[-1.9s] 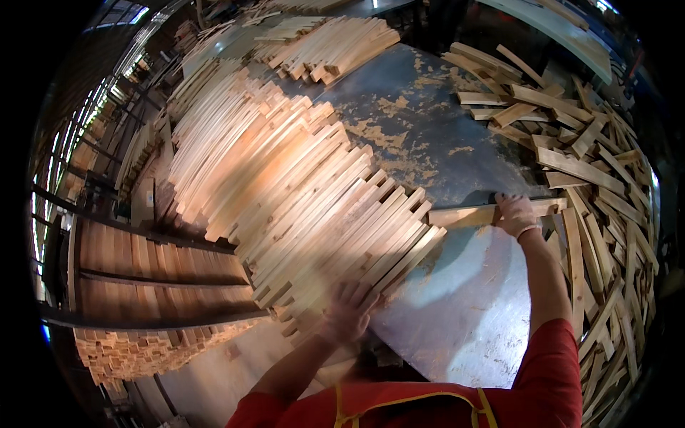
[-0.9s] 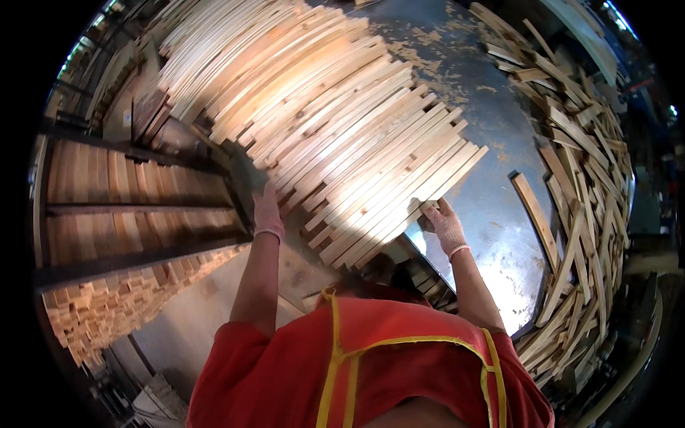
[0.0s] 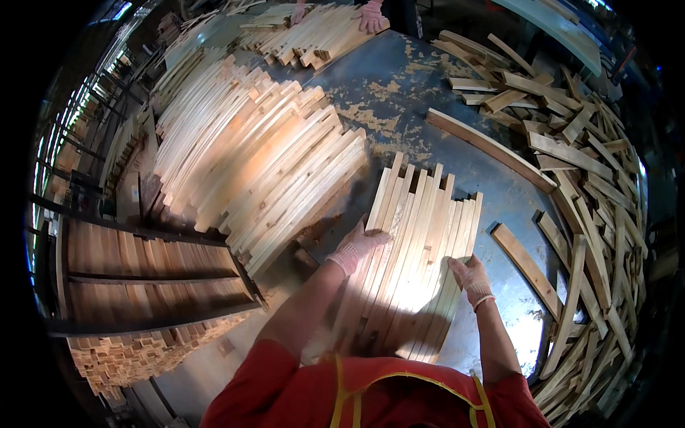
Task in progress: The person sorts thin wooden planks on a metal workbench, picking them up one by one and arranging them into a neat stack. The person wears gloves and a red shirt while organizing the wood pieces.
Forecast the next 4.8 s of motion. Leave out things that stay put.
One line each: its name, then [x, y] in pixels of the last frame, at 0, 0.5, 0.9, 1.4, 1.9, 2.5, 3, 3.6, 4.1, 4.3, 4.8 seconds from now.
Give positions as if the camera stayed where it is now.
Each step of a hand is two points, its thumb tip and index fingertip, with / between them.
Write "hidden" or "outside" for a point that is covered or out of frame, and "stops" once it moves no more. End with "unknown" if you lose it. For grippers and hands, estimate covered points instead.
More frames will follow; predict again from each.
wide bundle of wooden planks: [412, 257] [491, 157] [364, 257] [358, 261] [353, 253] [353, 253] [353, 256] [375, 259] [382, 217] [377, 170] [358, 56]
tan wooden plank: hidden hidden hidden hidden [340, 272] [270, 176] [224, 166] hidden hidden hidden hidden
thin pale wooden plank: hidden hidden hidden hidden [410, 273] [464, 293] [411, 277] hidden hidden hidden hidden
left hand: [389, 240]/[375, 222] [387, 211]/[355, 118] [312, 236]/[323, 216] [284, 304]/[281, 301] [291, 338]/[307, 329] [251, 226]/[251, 203] [195, 211]/[183, 199] [298, 279]/[303, 281] [321, 271]/[320, 232] [311, 225]/[312, 187] [329, 48]/[331, 47]
right hand: [449, 261]/[454, 254] [528, 243]/[550, 215] [408, 299]/[413, 283] [397, 293]/[407, 267] [442, 291]/[460, 269] [454, 302]/[459, 298] [389, 284]/[412, 275] [416, 288]/[429, 283] [424, 270]/[427, 271] [420, 215]/[423, 217] [398, 54]/[402, 56]

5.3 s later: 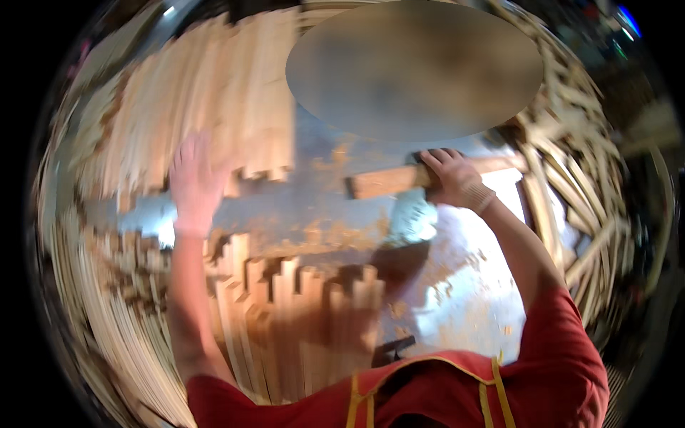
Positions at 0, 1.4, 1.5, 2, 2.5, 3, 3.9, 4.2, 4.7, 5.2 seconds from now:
long wooden plank: [439, 174] [388, 366] [384, 361] hidden hidden hidden hidden hidden hidden hidden
narrow bundle of wooden planks: hidden [348, 387] [355, 388] [387, 360] [392, 317] [245, 88] [281, 77] stops
light wooden plank: hidden hidden hidden hidden hidden hidden [493, 339] [445, 334] [386, 333] [345, 332]
light wooden plank: hidden hidden hidden hidden hidden hidden [569, 260] [550, 213] [406, 343] [365, 346]
left hand: [226, 160]/[205, 131] [354, 407]/[351, 404] [306, 419]/[305, 415] [352, 398]/[331, 381] [398, 383]/[350, 353] [226, 109]/[216, 108] [435, 354]/[448, 324] [424, 343]/[423, 316] [399, 344]/[367, 322] [349, 323]/[331, 309]
right hand: [431, 187]/[422, 152] [380, 315]/[386, 293] [372, 352]/[372, 326] [412, 329]/[416, 301] [422, 321]/[422, 314] [286, 95]/[292, 80] [457, 345]/[456, 328] [539, 246]/[551, 235] [384, 378]/[382, 351] [480, 300]/[479, 281]

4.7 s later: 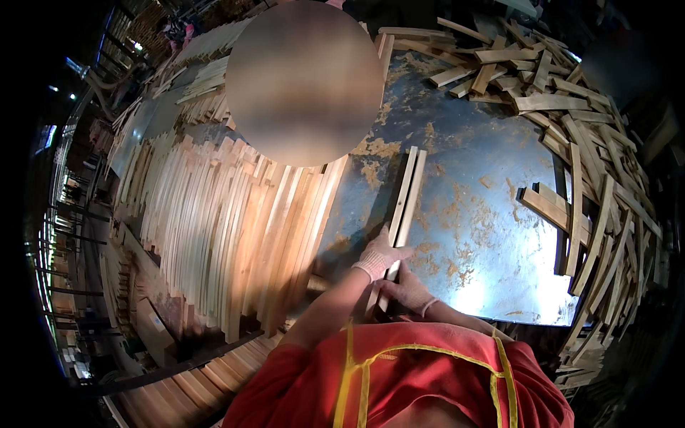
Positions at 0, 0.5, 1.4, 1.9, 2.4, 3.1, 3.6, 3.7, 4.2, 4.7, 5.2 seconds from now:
light wooden plank: [396, 219] [365, 221] [323, 243] hidden hidden hidden hidden hidden hidden hidden hidden
light wooden plank: [408, 219] [377, 226] [498, 238] [336, 240] [348, 239] hidden hidden hidden hidden hidden hidden
tan wooden plank: hidden hidden hidden hidden [601, 272] [533, 266] [415, 226] [380, 226] [339, 242] stops
golden wooden plank: hidden hidden hidden hidden [619, 255] [589, 244] [504, 225] [504, 225] [479, 215] [478, 226] [416, 210]
brown wooden plank: hidden hidden hidden hidden hidden [553, 264] [493, 248] [494, 246] [471, 234] [572, 184] [428, 221]
left hand: [407, 249]/[386, 232] [371, 223]/[361, 214] [419, 266]/[402, 241] [325, 269]/[313, 251] [441, 282]/[446, 252] [505, 291]/[506, 263] [411, 255]/[397, 232] [368, 263]/[360, 239] [460, 254]/[448, 210] [450, 277]/[441, 246] [420, 260]/[403, 227]
right hand: [386, 282]/[393, 261] [488, 237]/[491, 230] [486, 257]/[500, 237] [449, 358]/[432, 344] [585, 275]/[599, 275] [557, 273]/[559, 266] [476, 278]/[480, 260] [512, 261]/[517, 247] [475, 244]/[473, 229] [562, 200]/[566, 190] [417, 304]/[411, 296]

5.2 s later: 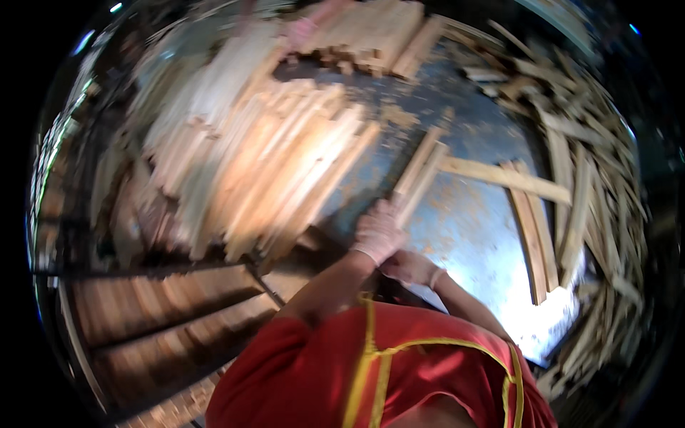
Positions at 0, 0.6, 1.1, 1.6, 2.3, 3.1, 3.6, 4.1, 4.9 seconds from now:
flat yellowish wooden plank: [505, 179] [504, 182] [458, 211] [416, 229] [349, 202] hidden hidden hidden hidden
golden wooden plank: [409, 180] [342, 186] hidden hidden hidden hidden hidden hidden hidden
brown wooden plank: [417, 195] [349, 195] hidden hidden hidden hidden hidden hidden hidden
reddish wooden plank: [529, 233] [529, 233] [529, 233] [488, 258] [485, 253] [379, 212] [384, 201] hidden hidden
tan wooden plank: [542, 227] [536, 216] [531, 208] [508, 249] [494, 251] hidden hidden hidden hidden
small bundle of wooden planks: hidden hidden hidden hidden [325, 200] [338, 209] [351, 198] [355, 200] [343, 201]
left hand: [399, 232]/[392, 195] [402, 220]/[396, 182] [421, 226]/[426, 193] [386, 258]/[379, 238] [335, 238]/[316, 215] [278, 266]/[290, 267] [319, 263]/[305, 231] [268, 232]/[251, 198] [294, 215]/[286, 182]
right hand: [383, 274]/[380, 266] [506, 188]/[511, 173] [529, 237]/[544, 228] [500, 255]/[502, 258] [469, 255]/[491, 230] [385, 202]/[388, 201] [382, 211]/[392, 199] [361, 208]/[392, 192] [319, 190]/[340, 181]

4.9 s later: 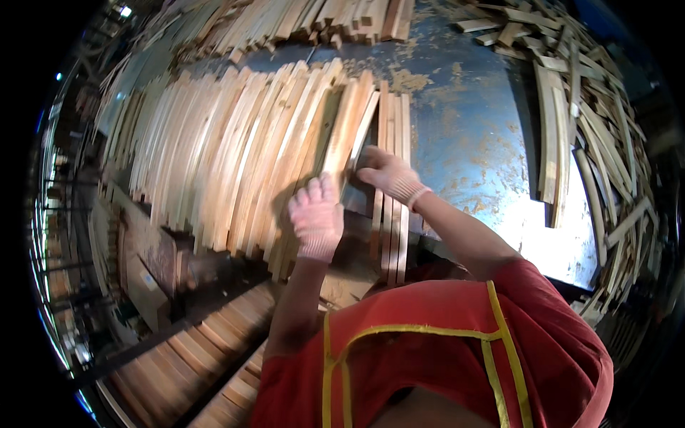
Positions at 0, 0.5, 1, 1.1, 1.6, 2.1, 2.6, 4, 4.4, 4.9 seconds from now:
small bundle of wooden planks: [392, 177] [372, 167] [372, 167] [372, 167] [372, 167] [372, 167] [372, 167] hidden hidden hidden
pair of wooden planks: [561, 150] [561, 150] [548, 159] [543, 165] [429, 187] [433, 160] [476, 145] [476, 145] hidden hidden
three wooden planks: [547, 134] [547, 134] [547, 134] [547, 134] [547, 134] [547, 134] [523, 133] [417, 177] stops
pair of wooden planks: hidden hidden hidden hidden [596, 199] [596, 199] [596, 199] [598, 175] [561, 166] [461, 182]
flat golden wooden plank: hidden hidden hidden hidden hidden hidden hidden [594, 197] [564, 202] [551, 199]
left hand: [337, 205]/[321, 172] [325, 212]/[308, 183] [457, 221]/[450, 191] [462, 218]/[454, 186] [409, 241]/[387, 228] [395, 216]/[383, 183] [495, 166]/[473, 147] [507, 232]/[504, 201] [530, 220]/[513, 194] [464, 202]/[437, 186]
right hand: [361, 171]/[376, 157] [420, 168]/[419, 148] [534, 163]/[545, 155] [525, 170]/[537, 159] [419, 190]/[425, 183] [480, 136]/[484, 119] [510, 157]/[513, 148] [586, 196]/[595, 183] [550, 169]/[549, 160] [460, 226]/[454, 218]

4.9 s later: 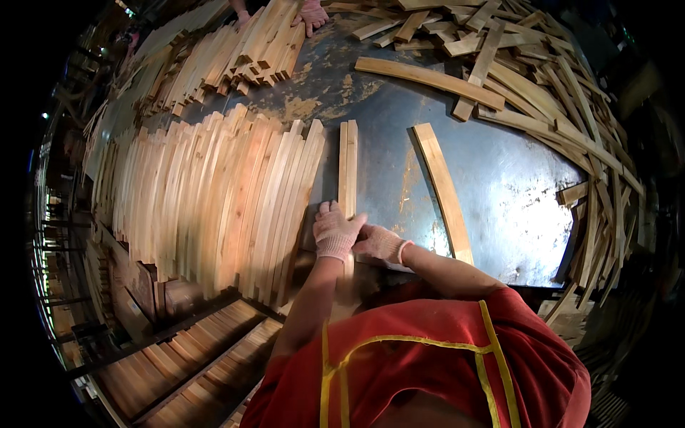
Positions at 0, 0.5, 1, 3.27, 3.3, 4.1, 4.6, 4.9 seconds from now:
pair of wooden planks: [348, 198] [313, 195] [311, 203] hidden hidden hidden hidden hidden
long golden wooden plank: [430, 80] [423, 80] [413, 117] [332, 204] [332, 204] hidden hidden hidden
light wooden plank: hidden hidden hidden [463, 164] [457, 184] [403, 193] [338, 209] [338, 209]
light wooden plank: hidden hidden hidden [531, 113] [531, 113] [459, 181] [349, 216] [352, 208]
left hand: [361, 217]/[334, 206] [356, 211]/[339, 183] [416, 218]/[391, 188] [410, 241]/[398, 207] [423, 241]/[411, 206] [386, 269]/[387, 261] [371, 272]/[354, 245] [410, 252]/[407, 218]
right hand: [353, 243]/[353, 235] [463, 98]/[482, 74] [436, 174]/[447, 167] [460, 187]/[456, 161] [454, 197]/[449, 171] [443, 233]/[440, 210] [347, 240]/[347, 229] [504, 165]/[521, 152]

